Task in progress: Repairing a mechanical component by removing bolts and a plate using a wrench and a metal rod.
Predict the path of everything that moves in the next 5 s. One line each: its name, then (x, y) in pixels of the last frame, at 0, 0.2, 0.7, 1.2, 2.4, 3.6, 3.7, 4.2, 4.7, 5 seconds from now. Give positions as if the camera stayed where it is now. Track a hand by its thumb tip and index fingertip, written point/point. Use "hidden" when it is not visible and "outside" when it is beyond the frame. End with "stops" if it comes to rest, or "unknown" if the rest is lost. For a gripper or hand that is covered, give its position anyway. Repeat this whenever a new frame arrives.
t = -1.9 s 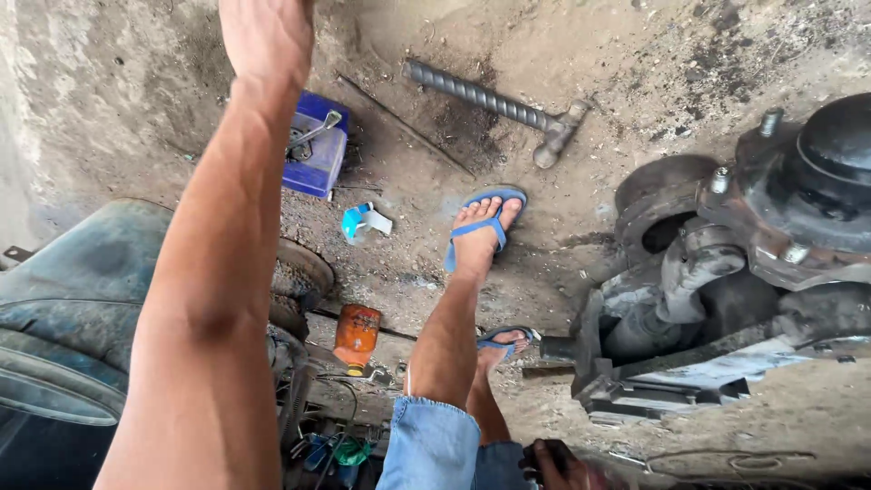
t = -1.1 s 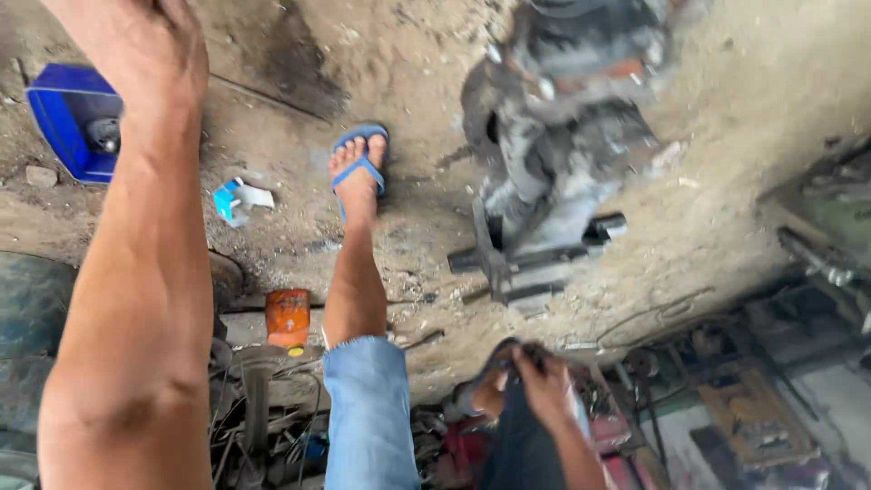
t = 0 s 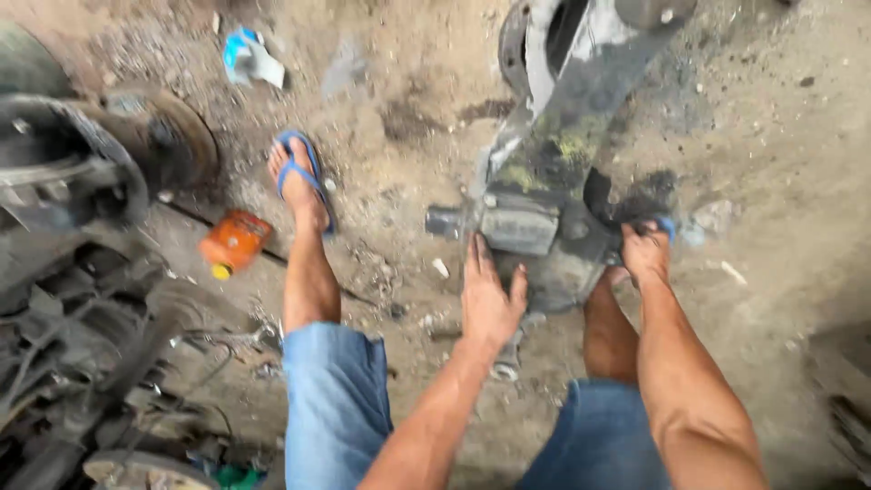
large grey axle arm with wheel hub: (572, 122) (529, 122) (468, 112) (468, 107) (399, 71) (380, 75) (377, 68) (472, 138) (520, 137) (518, 126)
left hand: (518, 259)/(475, 224) (472, 286)/(440, 257) (485, 262)/(475, 295) (555, 249)/(545, 268) (296, 179)/(306, 172) (259, 184)/(254, 189) (259, 195)/(256, 197) (311, 171)/(302, 183) (373, 112)/(350, 115) (371, 115)/(347, 100)
right hand: (619, 216)/(627, 219) (590, 231)/(620, 243) (533, 238)/(530, 250) (551, 214)/(548, 228) (458, 183)/(449, 204) (449, 45)/(439, 86) (447, 52)/(440, 90) (529, 208)/(552, 190) (578, 162)/(558, 198) (585, 138)/(558, 181)

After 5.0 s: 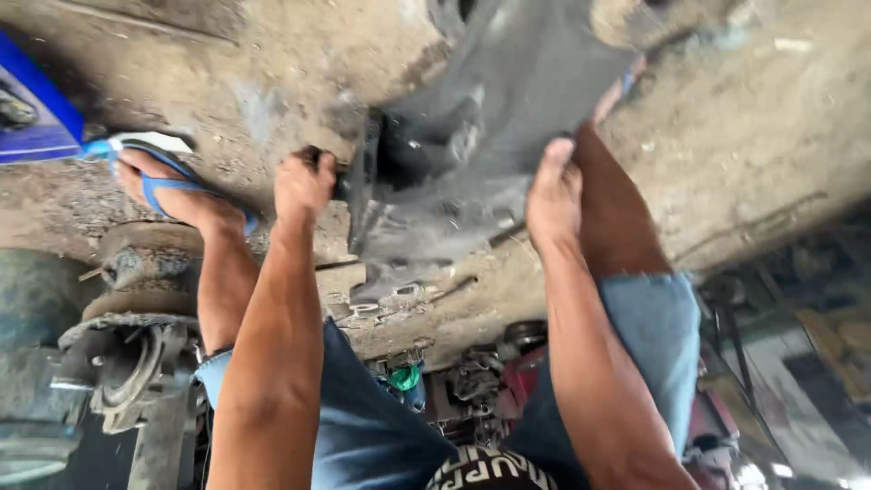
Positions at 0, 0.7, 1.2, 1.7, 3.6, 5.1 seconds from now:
large grey axle arm with wheel hub: (483, 122) (534, 184) (542, 187) (517, 206) stops
left hand: (337, 170)/(308, 169) (497, 120)/(421, 76) (466, 85)/(379, 66) (599, 2)/outside (32, 475)/(34, 466) unknown
right hand: (564, 157)/(555, 173) (561, 170)/(531, 167) (569, 175)/(537, 163) (606, 161)/(590, 152) unknown

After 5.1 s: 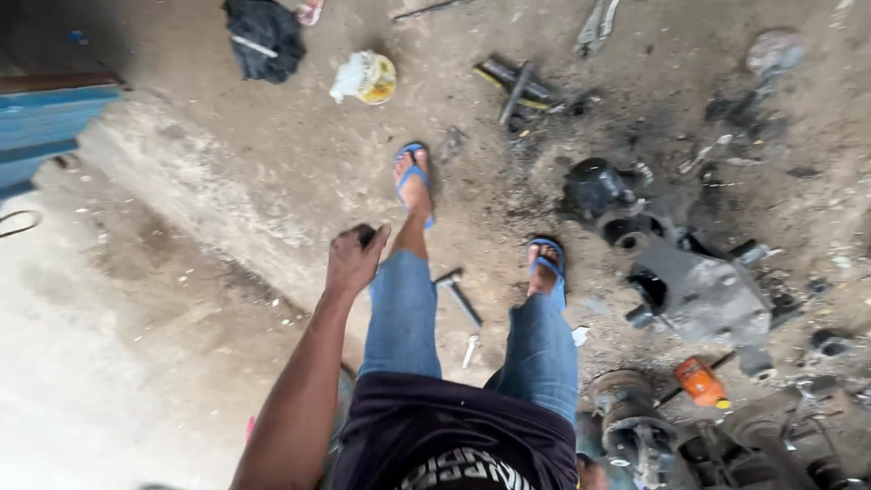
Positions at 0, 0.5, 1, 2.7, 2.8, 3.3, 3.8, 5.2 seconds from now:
left hand: (387, 234)/(377, 253) (327, 206)/(309, 228) (397, 210)/(375, 218) (426, 168)/(407, 173) (474, 148)/(464, 151) (589, 133)/(582, 139) (648, 140)/(643, 142) (648, 140)/(642, 142)

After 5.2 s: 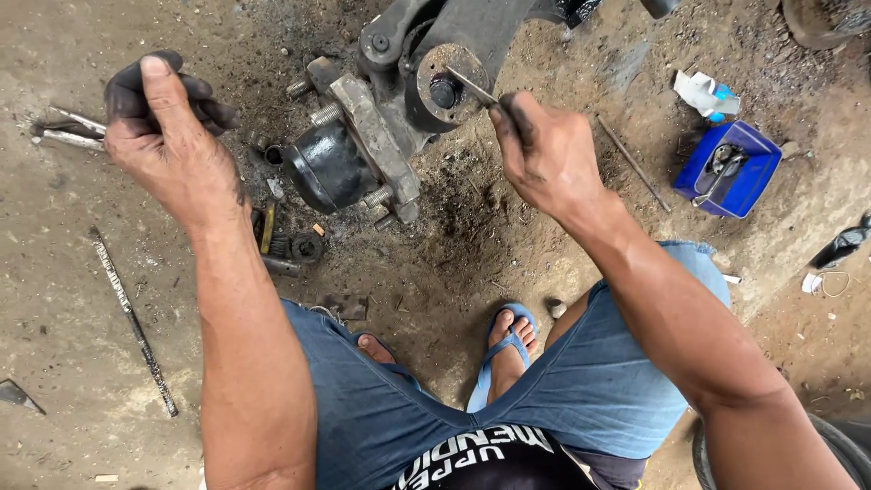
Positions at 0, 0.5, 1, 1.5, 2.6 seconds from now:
thin metal scraping tool: (479, 93) (464, 96) (465, 105) (526, 111) (493, 134)
right hand: (511, 100)/(514, 119) (493, 107)/(503, 121) (492, 115)/(502, 120) (537, 129)/(540, 143) (516, 155)/(524, 175)

